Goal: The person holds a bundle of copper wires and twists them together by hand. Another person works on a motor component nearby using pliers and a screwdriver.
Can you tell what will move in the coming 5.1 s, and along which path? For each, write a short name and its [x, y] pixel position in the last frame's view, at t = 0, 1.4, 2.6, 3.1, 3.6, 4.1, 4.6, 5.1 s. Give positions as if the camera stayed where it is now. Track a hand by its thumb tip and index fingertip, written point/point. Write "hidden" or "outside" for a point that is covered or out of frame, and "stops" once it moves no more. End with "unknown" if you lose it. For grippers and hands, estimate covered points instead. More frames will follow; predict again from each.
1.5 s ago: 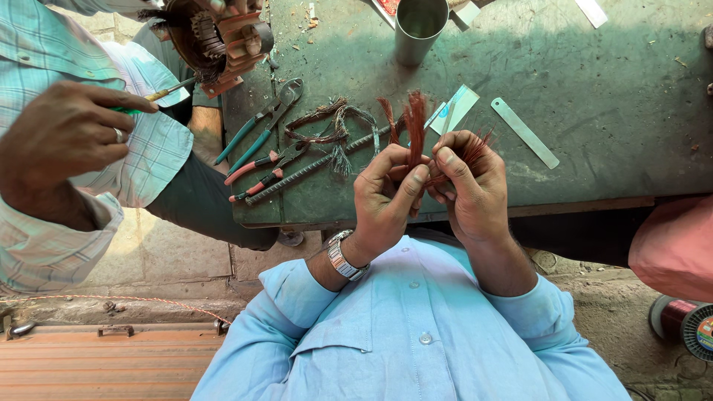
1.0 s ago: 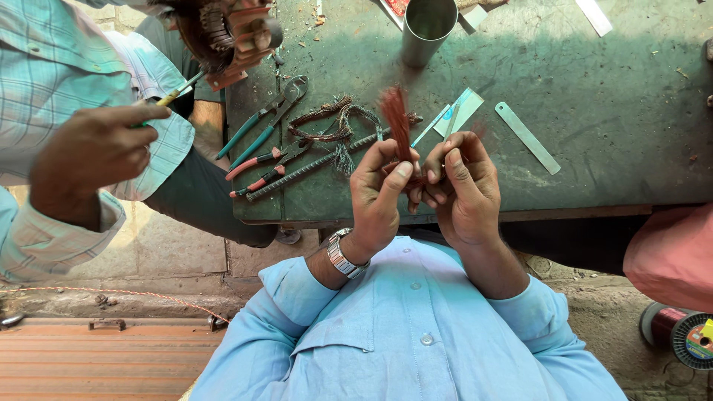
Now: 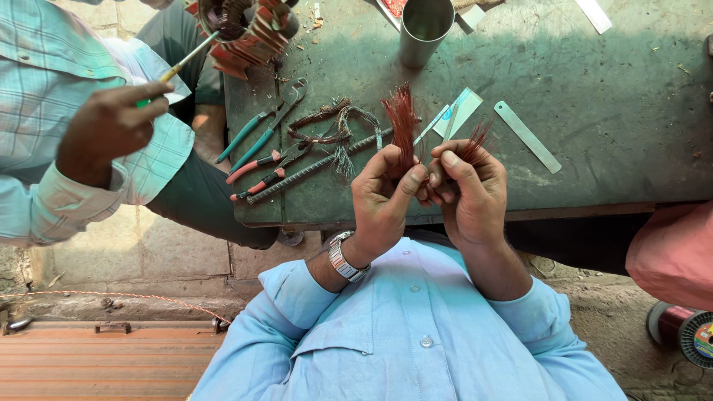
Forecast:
bundle of copper wires: [408, 160] [411, 160] [432, 148] [422, 149] [412, 150] [416, 153] stops
left hand: [421, 170]/[420, 165] [425, 171]/[423, 166] [446, 160]/[442, 155] [433, 160]/[433, 155] [424, 162]/[425, 156] [426, 163]/[426, 155] [429, 162]/[428, 159] [430, 166]/[426, 161]
right hand: [449, 157]/[438, 154] [448, 160]/[449, 160] [457, 143]/[454, 137] [449, 144]/[446, 140] [444, 146]/[436, 140] [444, 145]/[439, 142] [441, 148]/[445, 143] [439, 149]/[436, 142]

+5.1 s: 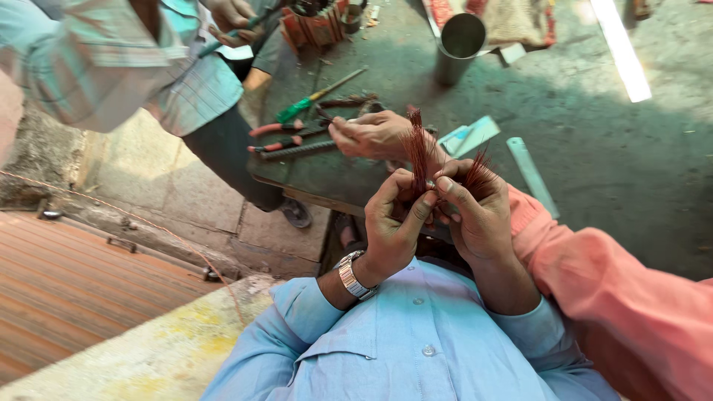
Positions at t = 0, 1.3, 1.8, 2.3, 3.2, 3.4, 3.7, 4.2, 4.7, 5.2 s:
bundle of copper wires: [421, 183] [411, 183] [403, 178] [405, 186] [395, 179] [395, 178] [392, 176] [403, 184] stops
left hand: [432, 195]/[429, 190] [414, 196]/[412, 189] [399, 190]/[405, 183] [412, 197]/[408, 188] [406, 190]/[404, 180] [405, 190]/[403, 180] [403, 190]/[399, 180] [410, 195]/[402, 190] [414, 197]/[406, 193] [411, 194]/[414, 188]
right hand: [443, 182]/[442, 176] [427, 188]/[428, 181] [437, 188]/[436, 184] [419, 192]/[423, 183] [422, 186]/[421, 180] [424, 186]/[422, 180] [425, 188]/[424, 184] [418, 190]/[421, 178] [423, 189]/[424, 186] [429, 190]/[429, 184]

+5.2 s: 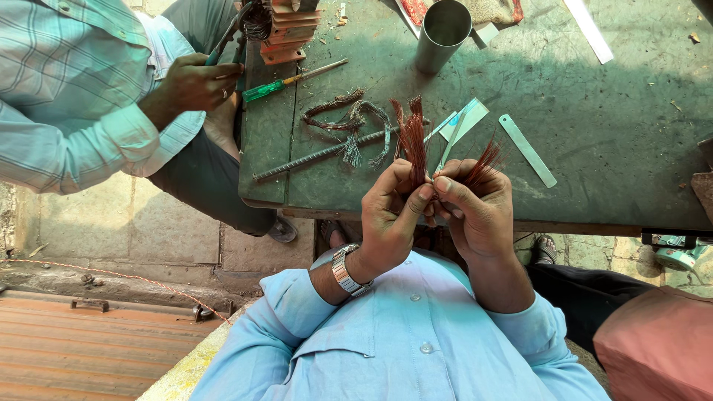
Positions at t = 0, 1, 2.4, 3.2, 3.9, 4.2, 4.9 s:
right hand: [444, 182]/[444, 176] [447, 174]/[444, 166] [447, 174]/[445, 171] [447, 177]/[439, 171] [446, 176]/[435, 170] [439, 179]/[436, 173] [438, 177]/[434, 164]

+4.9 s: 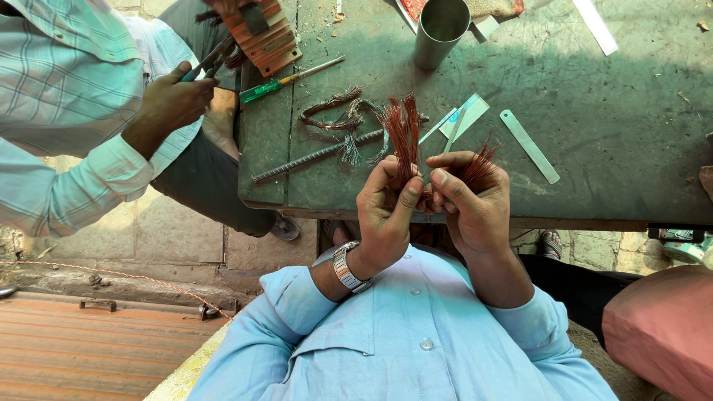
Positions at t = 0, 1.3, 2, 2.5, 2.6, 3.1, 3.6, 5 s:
bundle of copper wires: [405, 173] [408, 173] [414, 175] [420, 178] [421, 178] [419, 177] [423, 179] [418, 175]
left hand: [417, 181]/[417, 176] [418, 182]/[418, 178] [426, 185]/[426, 180] [431, 187]/[430, 182] [431, 188]/[431, 182] [431, 188]/[429, 183] [434, 189]/[431, 185] [429, 185]/[426, 182]

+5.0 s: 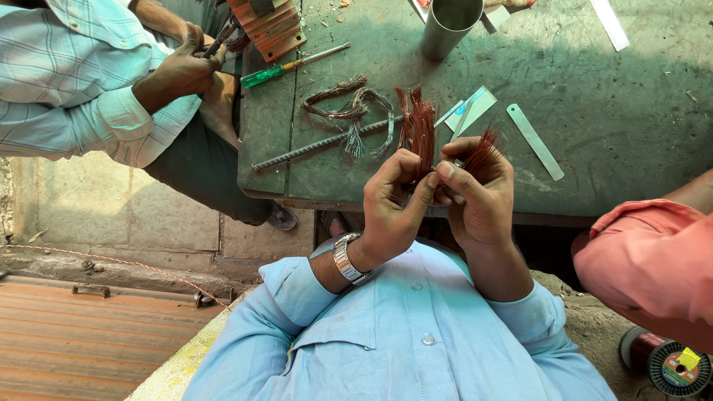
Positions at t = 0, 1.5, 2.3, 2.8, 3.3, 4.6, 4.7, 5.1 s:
left hand: [436, 177]/[432, 174] [430, 174]/[428, 172] [431, 176]/[428, 173] [433, 179]/[424, 180] [421, 176]/[425, 172] [426, 175]/[423, 169] [427, 176]/[424, 169] [421, 174]/[422, 166]
right hand: [446, 166]/[451, 152] [451, 163]/[452, 156] [452, 158]/[448, 155] [438, 166]/[438, 160] [447, 164]/[446, 161] [447, 164]/[444, 158] [448, 164]/[445, 158] [461, 171]/[459, 157]

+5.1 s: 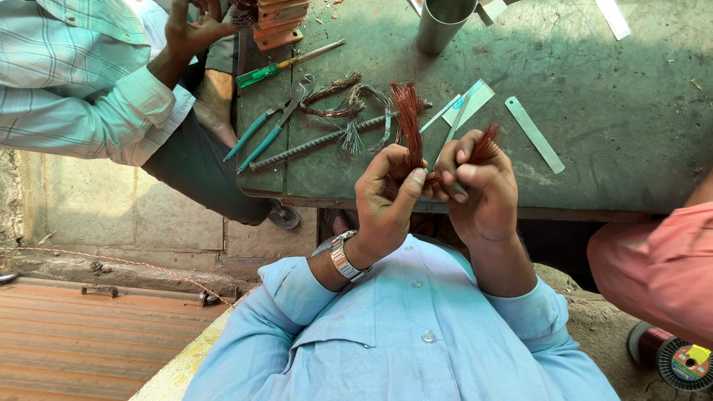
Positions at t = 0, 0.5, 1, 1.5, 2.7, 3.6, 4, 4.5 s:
left hand: [420, 172]/[421, 164] [430, 175]/[422, 173] [429, 174]/[425, 169] [430, 174]/[427, 169] [431, 173]/[427, 169] [431, 172]/[425, 168] [436, 174]/[427, 172] [429, 171]/[428, 168]
right hand: [460, 169]/[458, 154] [443, 167]/[444, 162] [440, 168]/[440, 161] [442, 168]/[445, 153] [450, 156]/[447, 152] [438, 166]/[444, 155] [441, 167]/[442, 163] [443, 166]/[444, 161]

